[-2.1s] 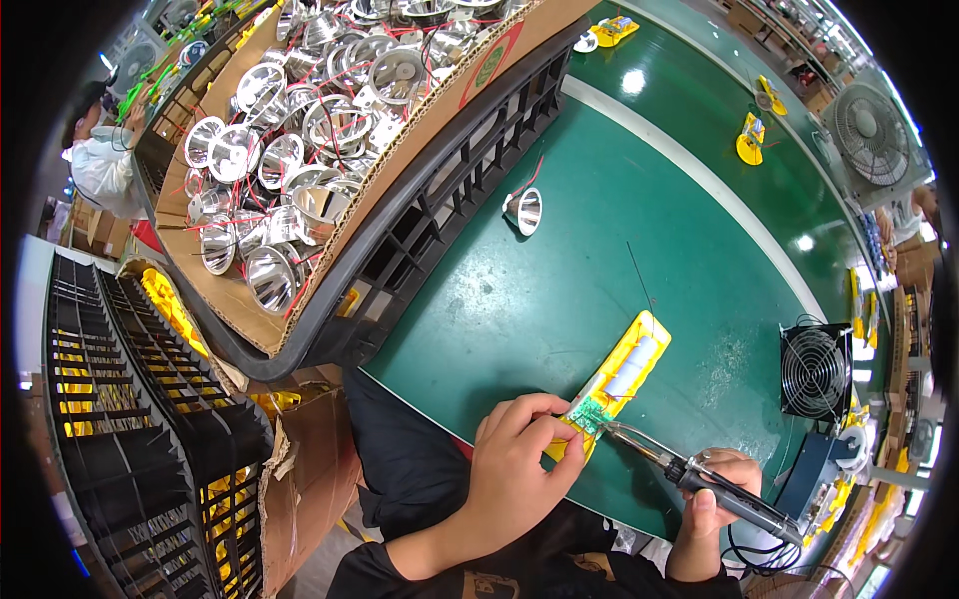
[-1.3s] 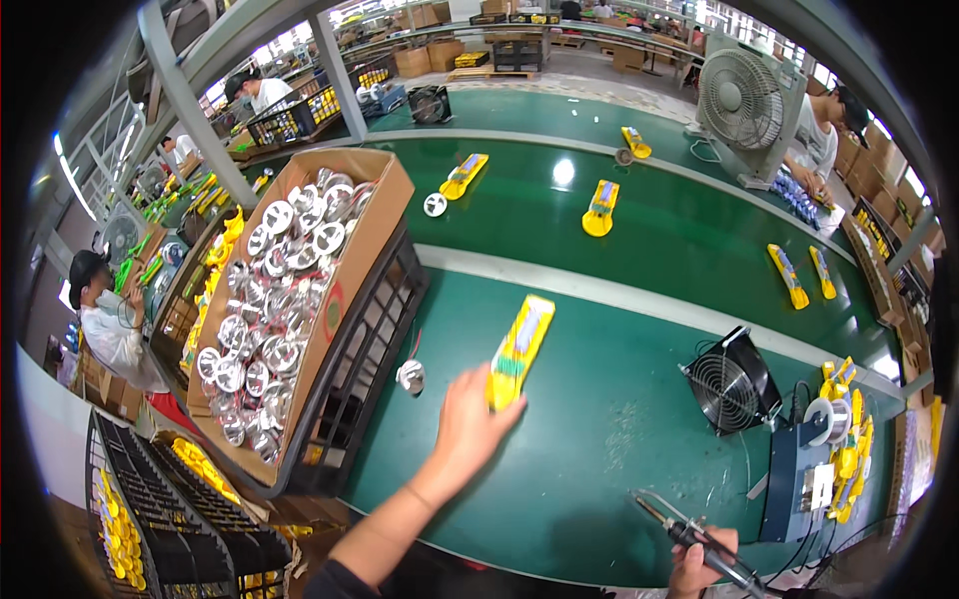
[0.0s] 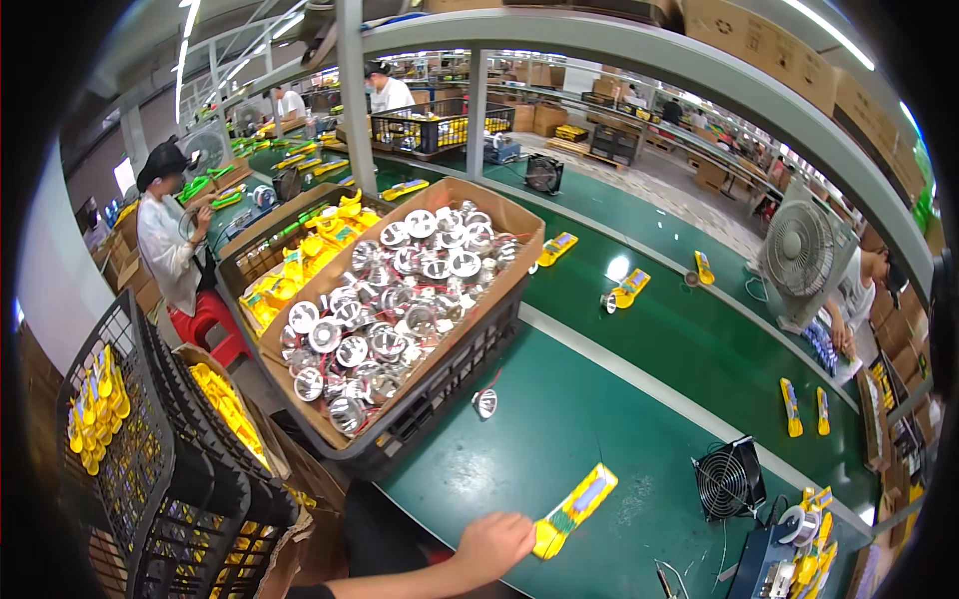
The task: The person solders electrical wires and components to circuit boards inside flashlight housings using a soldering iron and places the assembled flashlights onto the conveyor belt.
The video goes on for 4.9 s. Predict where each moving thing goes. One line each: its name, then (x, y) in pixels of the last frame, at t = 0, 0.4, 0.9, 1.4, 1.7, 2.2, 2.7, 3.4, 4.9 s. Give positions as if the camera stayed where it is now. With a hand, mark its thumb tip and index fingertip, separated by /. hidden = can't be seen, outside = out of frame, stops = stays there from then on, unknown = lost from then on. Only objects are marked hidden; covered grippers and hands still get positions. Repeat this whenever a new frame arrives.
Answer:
soldering iron: (665, 584) outside outside (642, 588) (639, 581) (631, 578) (632, 578) (631, 579) (637, 584)
left hand: (533, 529)/(520, 530) (496, 366)/(493, 370) (517, 432)/(513, 433) (534, 553)/(528, 553) (541, 553)/(533, 554) stops
right hand: outside outside outside/(708, 598) (622, 590)/(642, 576) (619, 582)/(638, 572) (614, 579)/(634, 569) (616, 579)/(634, 570) (610, 582)/(630, 570) (615, 590)/(635, 576)

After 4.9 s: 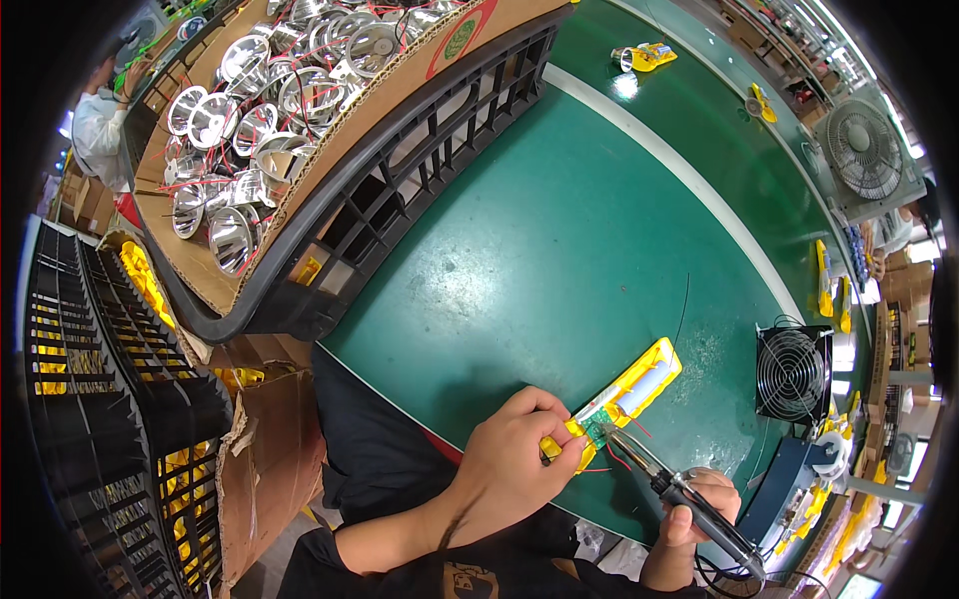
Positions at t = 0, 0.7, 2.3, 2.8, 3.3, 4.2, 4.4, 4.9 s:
soldering iron: (691, 505) (712, 510) (708, 492) (707, 491) (709, 491) (707, 491) (709, 493) (734, 498)
right hand: (666, 512)/(686, 488) (701, 529)/(721, 496) (684, 493)/(702, 474) (685, 491)/(704, 475) (687, 493)/(705, 475) (684, 493)/(703, 473) (694, 502)/(713, 478) (732, 515)/(750, 488)

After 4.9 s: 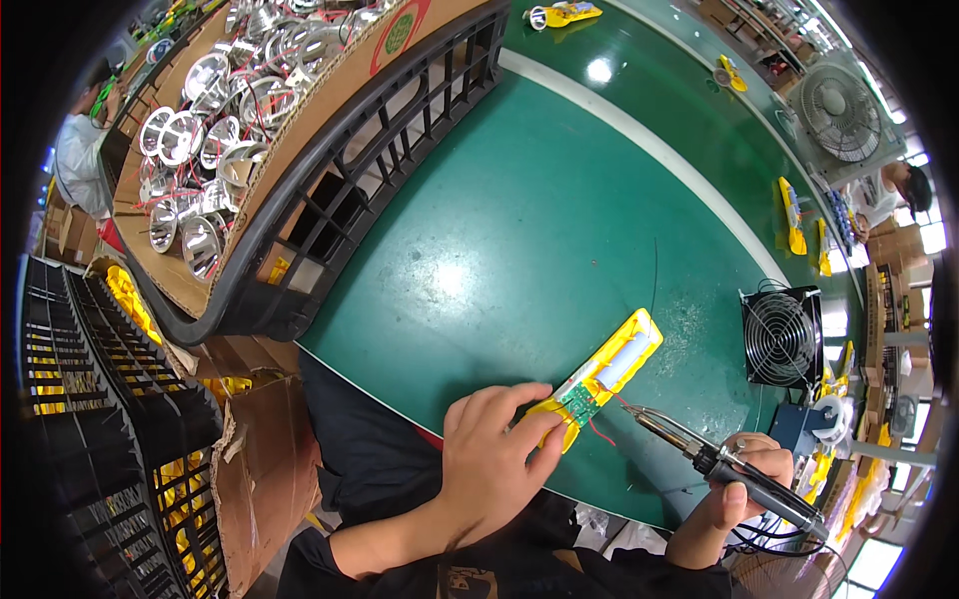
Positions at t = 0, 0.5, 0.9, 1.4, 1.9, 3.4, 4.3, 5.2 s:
soldering iron: (728, 470) (772, 498) (775, 526) (760, 482) (738, 449) (693, 454) stops
yellow flashlight housing: (601, 377) (599, 366) (550, 393) (529, 386) (558, 406) (534, 419) stops
silver reflector cup with wires: hidden hidden hidden (627, 329) (633, 371) stops
left hand: (550, 433)/(548, 425) (557, 426)/(553, 384) (552, 337)/(588, 346) (522, 397)/(529, 379) (553, 436)/(554, 429) (543, 448)/(547, 441) stops
right hand: (727, 489)/(745, 459) (772, 519)/(781, 488) (775, 542)/(785, 510) (760, 484)/(764, 465) (733, 450)/(736, 433) (686, 457)/(691, 437) (687, 460)/(697, 437) (694, 459)/(700, 436)

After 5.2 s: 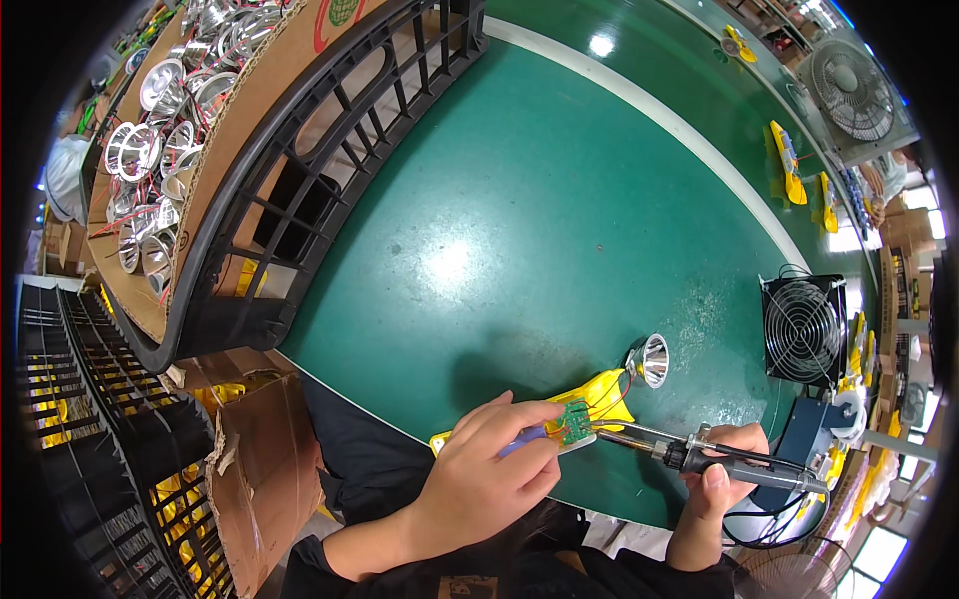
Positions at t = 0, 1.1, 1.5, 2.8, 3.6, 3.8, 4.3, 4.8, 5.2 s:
soldering iron: (713, 463) (716, 460) (722, 455) (697, 460) (693, 460) (695, 458) (710, 457) (717, 453) (739, 443)
yellow flashlight housing: (539, 424) (531, 405) (515, 403) (516, 409) (516, 410) (518, 409) (518, 412) (524, 407) (540, 400)
left hand: (545, 451)/(550, 449) (522, 432)/(531, 428) (432, 489)/(459, 487) (528, 450)/(529, 441) (528, 446)/(538, 435) (529, 447)/(539, 437) (527, 444)/(533, 438) (524, 438)/(523, 433) (488, 414)/(500, 363)
right hand: (710, 469)/(717, 442) (712, 463)/(716, 441) (724, 457)/(725, 431) (689, 463)/(695, 443) (683, 461)/(688, 443) (684, 461)/(688, 443) (711, 463)/(715, 440) (718, 458)/(718, 435) (743, 439)/(740, 423)

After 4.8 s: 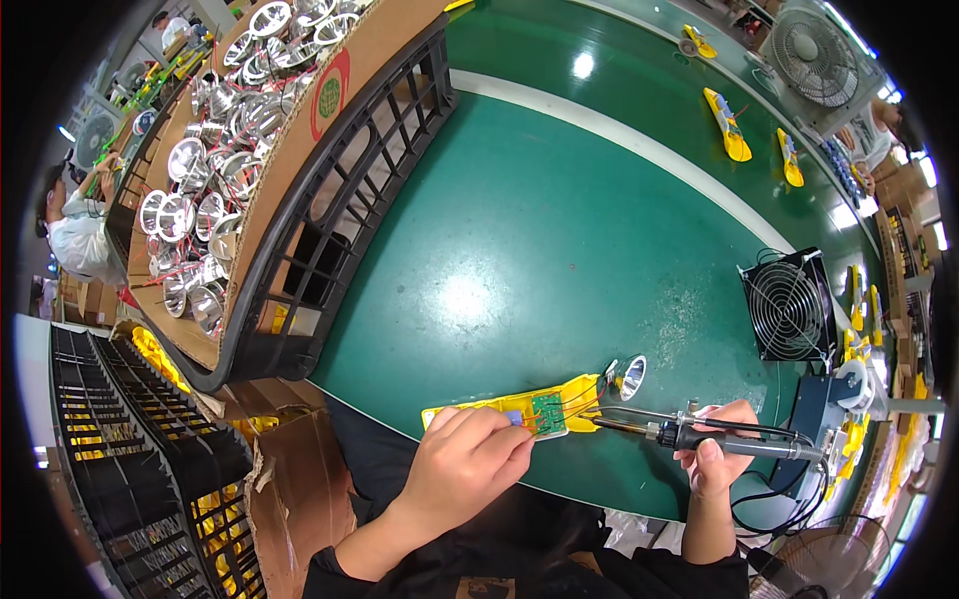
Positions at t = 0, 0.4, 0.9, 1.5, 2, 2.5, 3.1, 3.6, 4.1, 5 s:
soldering iron: (704, 437) (728, 426) (736, 399) (743, 371) (751, 357) (759, 360) (730, 346) (726, 340) (732, 352) (736, 374)
yellow flashlight housing: (517, 413) (531, 406) (582, 25) (549, 32) stops
silver reflector cup with wires: (626, 376) (625, 375) (585, 24) (550, 16) stops
yellow flashlight housing: (727, 124) (727, 124) (727, 124) (707, 110) (615, 216) (523, 340) stops
bunch of silver reflector cups: hidden hidden hidden hidden hidden hidden (274, 93) (242, 82) (402, 150) (419, 244)
left hand: (523, 442)/(520, 437) (491, 424)/(495, 378) (562, 52)/(541, 42) (690, 136)/(673, 139) (577, 249)/(565, 253) (329, 178)/(319, 170) (280, 131)/(251, 97) (243, 101)/(228, 78) (358, 180)/(344, 125) (440, 328)/(434, 331)
right hand: (704, 441)/(705, 421) (729, 422)/(727, 408) (721, 391)/(721, 383) (734, 370)/(734, 364) (759, 367)/(763, 354) (750, 347)/(751, 339) (732, 338)/(731, 335) (719, 328)/(714, 332) (725, 337)/(720, 337) (741, 363)/(739, 357)

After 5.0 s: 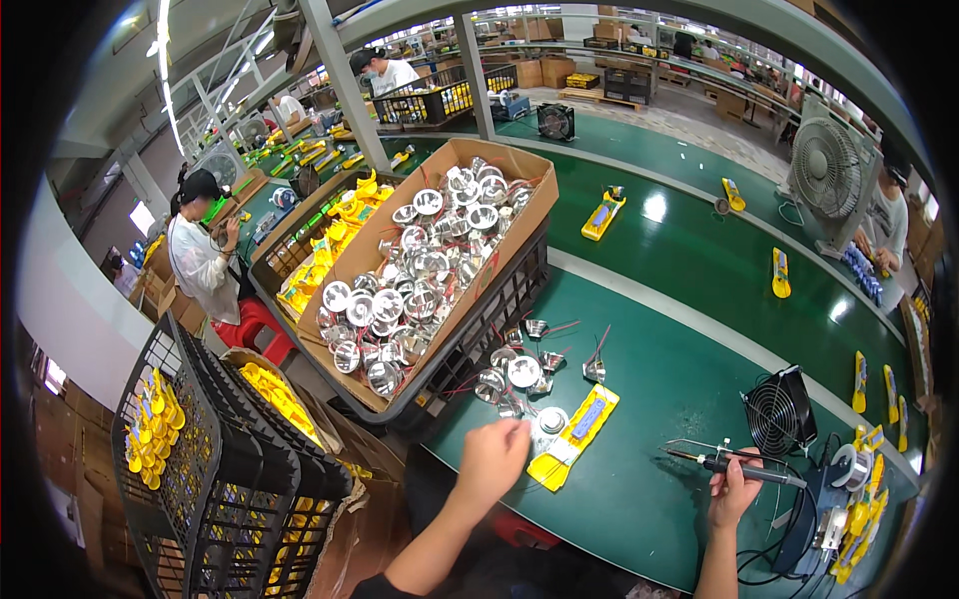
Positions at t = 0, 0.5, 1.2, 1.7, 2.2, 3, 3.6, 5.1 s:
soldering iron: (731, 467) (734, 471) (721, 476) (653, 504) stops
silver reflector cup with wires: (548, 424) (533, 431) (529, 454) (526, 472) stops
left hand: (526, 423)/(520, 426) (520, 423)/(517, 419) (541, 468)/(538, 467) (551, 480)/(545, 476) (556, 485)/(550, 478) (555, 483)/(548, 479) (554, 485)/(547, 475) (554, 483)/(554, 479)
right hand: (734, 458)/(735, 456) (734, 461)/(737, 459) (726, 471)/(728, 467) (639, 499)/(643, 508) (638, 494)/(640, 508) (636, 495)/(639, 512) (642, 505)/(652, 511) (638, 502)/(641, 515)

